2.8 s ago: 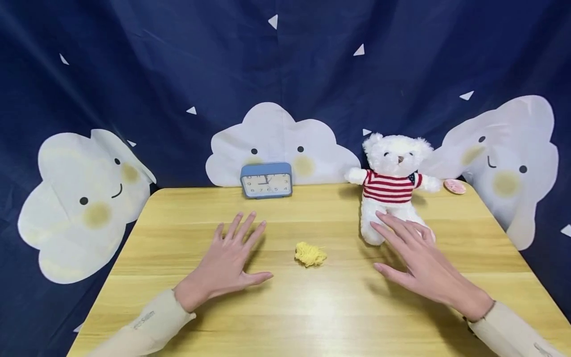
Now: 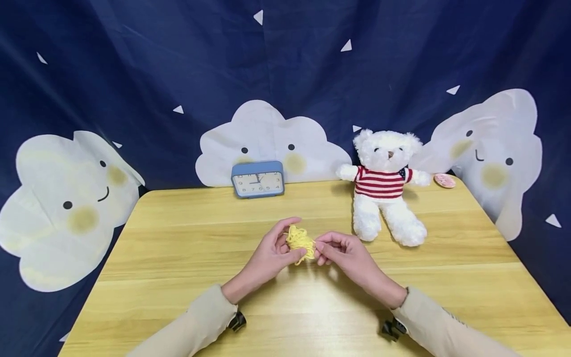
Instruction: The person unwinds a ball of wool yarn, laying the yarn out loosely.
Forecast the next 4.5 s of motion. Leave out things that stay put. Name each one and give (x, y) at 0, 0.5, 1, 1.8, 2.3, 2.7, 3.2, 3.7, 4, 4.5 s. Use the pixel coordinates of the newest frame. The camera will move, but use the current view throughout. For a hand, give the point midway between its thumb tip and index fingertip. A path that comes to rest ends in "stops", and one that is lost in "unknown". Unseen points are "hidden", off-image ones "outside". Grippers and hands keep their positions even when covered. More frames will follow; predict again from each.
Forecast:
yellow yarn ball: (301, 243) (287, 239) (274, 232) (257, 228) (250, 227) (245, 228) (233, 228) (239, 229) (249, 231) (253, 230)
left hand: (302, 237) (291, 234) (280, 230) (264, 223) (252, 219) (249, 220) (237, 220) (244, 223) (252, 225) (256, 225)
right hand: (315, 248) (326, 242) (343, 239) (369, 243) (392, 246) (406, 254) (408, 259) (409, 265) (409, 265) (377, 255)

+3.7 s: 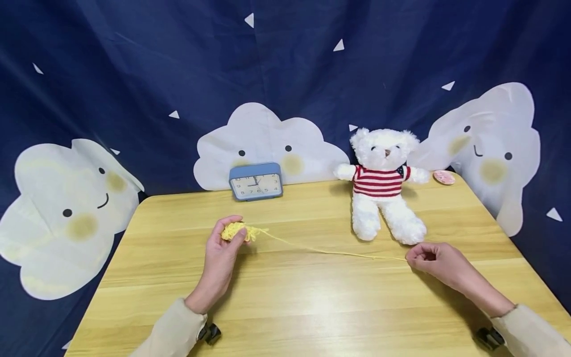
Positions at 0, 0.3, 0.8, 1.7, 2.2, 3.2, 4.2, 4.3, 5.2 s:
yellow yarn ball: (237, 232) (247, 234) (251, 232) (258, 232) (255, 231) (248, 231) (259, 232) stops
left hand: (241, 225) (250, 228) (254, 227) (262, 227) (260, 227) (254, 225) (265, 227) stops
right hand: (409, 264) (409, 264) (376, 254) (286, 251) (323, 239) (399, 226) (381, 239) (377, 237) (302, 239)

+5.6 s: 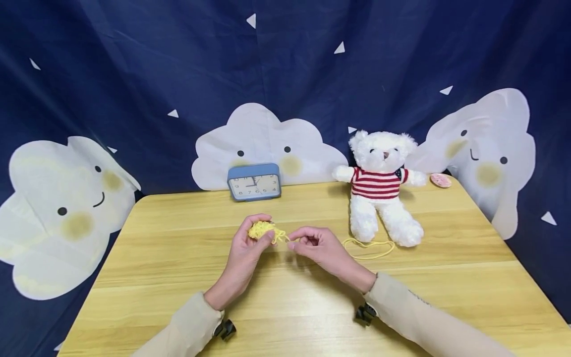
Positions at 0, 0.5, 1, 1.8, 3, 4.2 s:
yellow yarn ball: (264, 231) (258, 231) (253, 230) (245, 229) (254, 229) (263, 229)
left hand: (270, 226) (264, 226) (260, 224) (253, 224) (262, 225) (270, 225)
right hand: (287, 244) (312, 238) (343, 234) (389, 227) (387, 242) (295, 233)

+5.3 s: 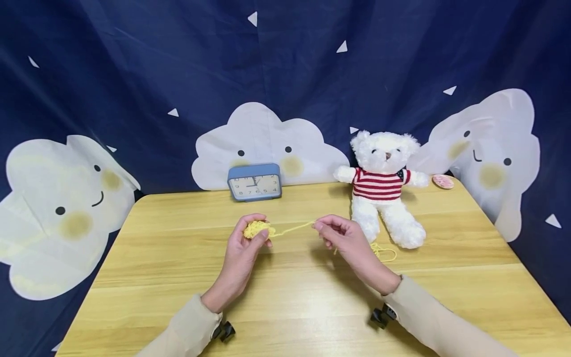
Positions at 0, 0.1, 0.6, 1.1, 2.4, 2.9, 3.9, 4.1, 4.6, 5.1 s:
yellow yarn ball: (258, 229) (256, 229) (253, 229) (249, 229) (240, 226) (251, 225) (259, 224) stops
left hand: (265, 225) (263, 225) (261, 224) (257, 224) (248, 217) (249, 221) (260, 221) (262, 222) (261, 224) (258, 225)
right hand: (313, 228) (321, 227) (354, 221) (383, 225) (414, 237) (410, 243) (318, 237) (301, 240) (303, 243) (339, 227)

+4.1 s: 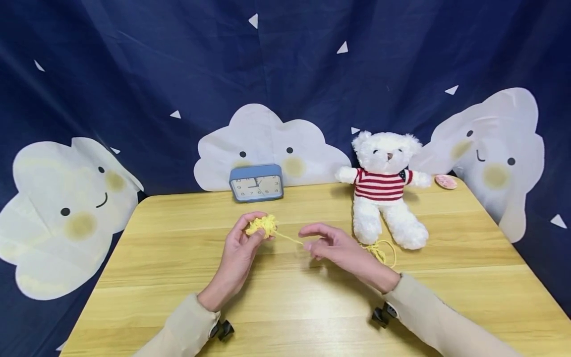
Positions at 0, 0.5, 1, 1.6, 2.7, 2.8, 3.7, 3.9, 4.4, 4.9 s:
yellow yarn ball: (262, 225) (262, 227) (260, 228) (255, 227) (245, 224) (245, 223) (257, 226) (259, 226) (267, 227) (269, 229)
left hand: (263, 223) (262, 225) (259, 226) (253, 225) (242, 222) (242, 222) (255, 224) (257, 224) (265, 225) (265, 224)
right hand: (302, 241) (304, 244) (341, 228) (377, 227) (434, 237) (435, 240) (404, 253) (382, 236) (319, 234) (314, 243)

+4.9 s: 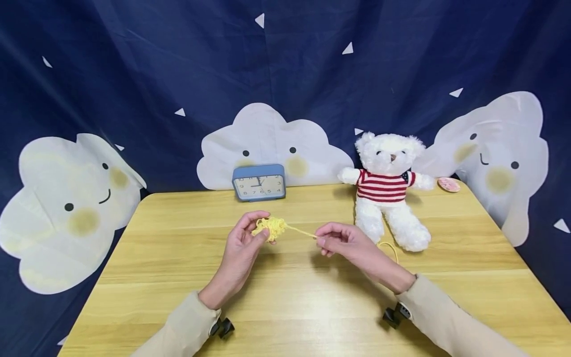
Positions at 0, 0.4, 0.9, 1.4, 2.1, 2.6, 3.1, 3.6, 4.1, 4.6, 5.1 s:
yellow yarn ball: (271, 228) (268, 228) (263, 230) (259, 227) (251, 222) (247, 223) (255, 222) (261, 223) (265, 223) stops
left hand: (268, 223) (266, 225) (261, 226) (255, 223) (247, 219) (247, 220) (256, 218) (261, 220) (265, 220) stops
right hand: (316, 242) (341, 234) (377, 229) (403, 239) (450, 242) (437, 248) (417, 256) (380, 237) (310, 236) (293, 251) (300, 247)

